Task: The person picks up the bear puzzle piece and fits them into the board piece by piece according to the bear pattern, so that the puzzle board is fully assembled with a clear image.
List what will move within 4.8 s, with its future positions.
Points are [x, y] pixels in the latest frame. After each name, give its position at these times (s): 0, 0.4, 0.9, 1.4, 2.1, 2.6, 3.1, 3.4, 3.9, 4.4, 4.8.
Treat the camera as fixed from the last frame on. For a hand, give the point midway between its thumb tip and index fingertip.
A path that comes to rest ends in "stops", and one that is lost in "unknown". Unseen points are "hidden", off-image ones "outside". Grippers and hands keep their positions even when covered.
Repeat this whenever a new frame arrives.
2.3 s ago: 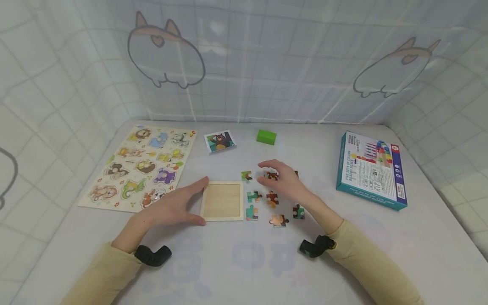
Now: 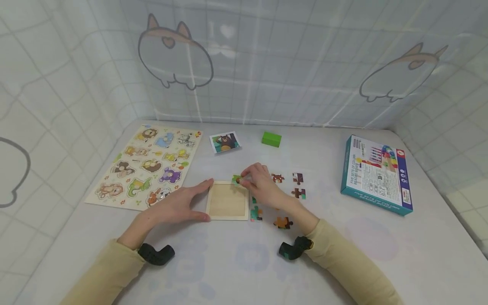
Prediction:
light green corner puzzle piece: [237, 180] [225, 183] [219, 188] [218, 189] [221, 186] stops
right hand: [234, 181] [222, 184] [216, 188] [214, 189] [217, 186] [217, 186] [219, 184] [238, 181] [266, 175] [273, 175] [273, 178]

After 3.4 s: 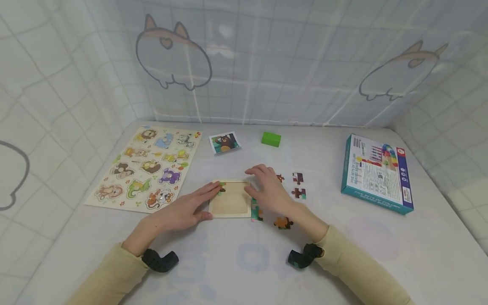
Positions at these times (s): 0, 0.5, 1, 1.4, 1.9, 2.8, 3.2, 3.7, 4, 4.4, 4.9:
bear face puzzle piece: [280, 178] [280, 178] [277, 178] [277, 178] [277, 178] [276, 178] [277, 178] [277, 179] [276, 177] [269, 177] [260, 178]
right hand: [238, 181] [266, 175] [273, 175] [273, 178] [271, 179] [272, 179] [272, 180] [273, 180] [272, 179] [265, 179] [254, 178]

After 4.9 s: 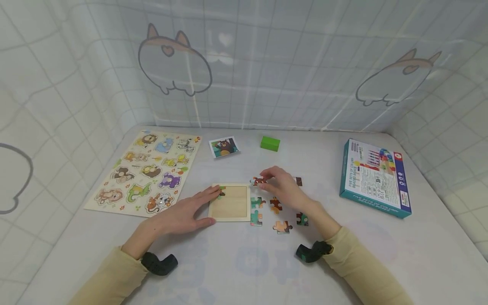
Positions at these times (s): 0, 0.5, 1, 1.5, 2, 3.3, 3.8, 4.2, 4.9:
bear face puzzle piece: [259, 181] [245, 182] [235, 184] [231, 188] [229, 190] [230, 191] stops
right hand: [254, 182] [239, 184] [227, 186] [225, 190] stops

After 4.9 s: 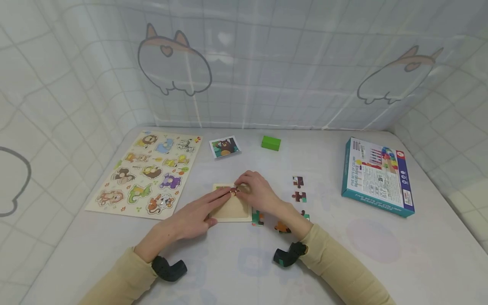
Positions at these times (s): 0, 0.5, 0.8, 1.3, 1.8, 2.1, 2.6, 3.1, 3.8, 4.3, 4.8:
dark purple corner puzzle piece: [298, 181] [298, 181] [298, 181] [298, 181] [298, 181] [299, 180] [299, 181] [299, 179] [299, 176] [296, 177] [277, 182]
right hand: [228, 192] [239, 191] [262, 186] [290, 180] [296, 180] [294, 181] [295, 182] [297, 180] [297, 176] [293, 178] [273, 183]

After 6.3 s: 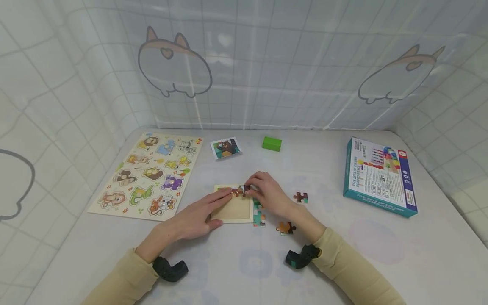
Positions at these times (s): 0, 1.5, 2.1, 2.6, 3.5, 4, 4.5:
right hand: [239, 191] [237, 193] [237, 193] [238, 193] [255, 195] [255, 203] [256, 203]

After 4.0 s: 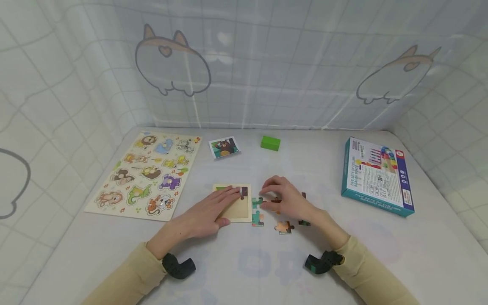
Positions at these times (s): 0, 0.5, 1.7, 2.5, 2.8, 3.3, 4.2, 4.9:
teal green edge puzzle piece: [258, 202] [258, 201] [259, 200] [260, 196] [259, 194] [240, 194] [224, 200] [221, 200]
left hand: [228, 208] [228, 208] [213, 208] [214, 207] [214, 207] [213, 206] [214, 209] [213, 211]
right hand: [254, 202] [254, 203] [255, 202] [256, 198] [254, 195] [237, 195] [219, 201] [218, 204]

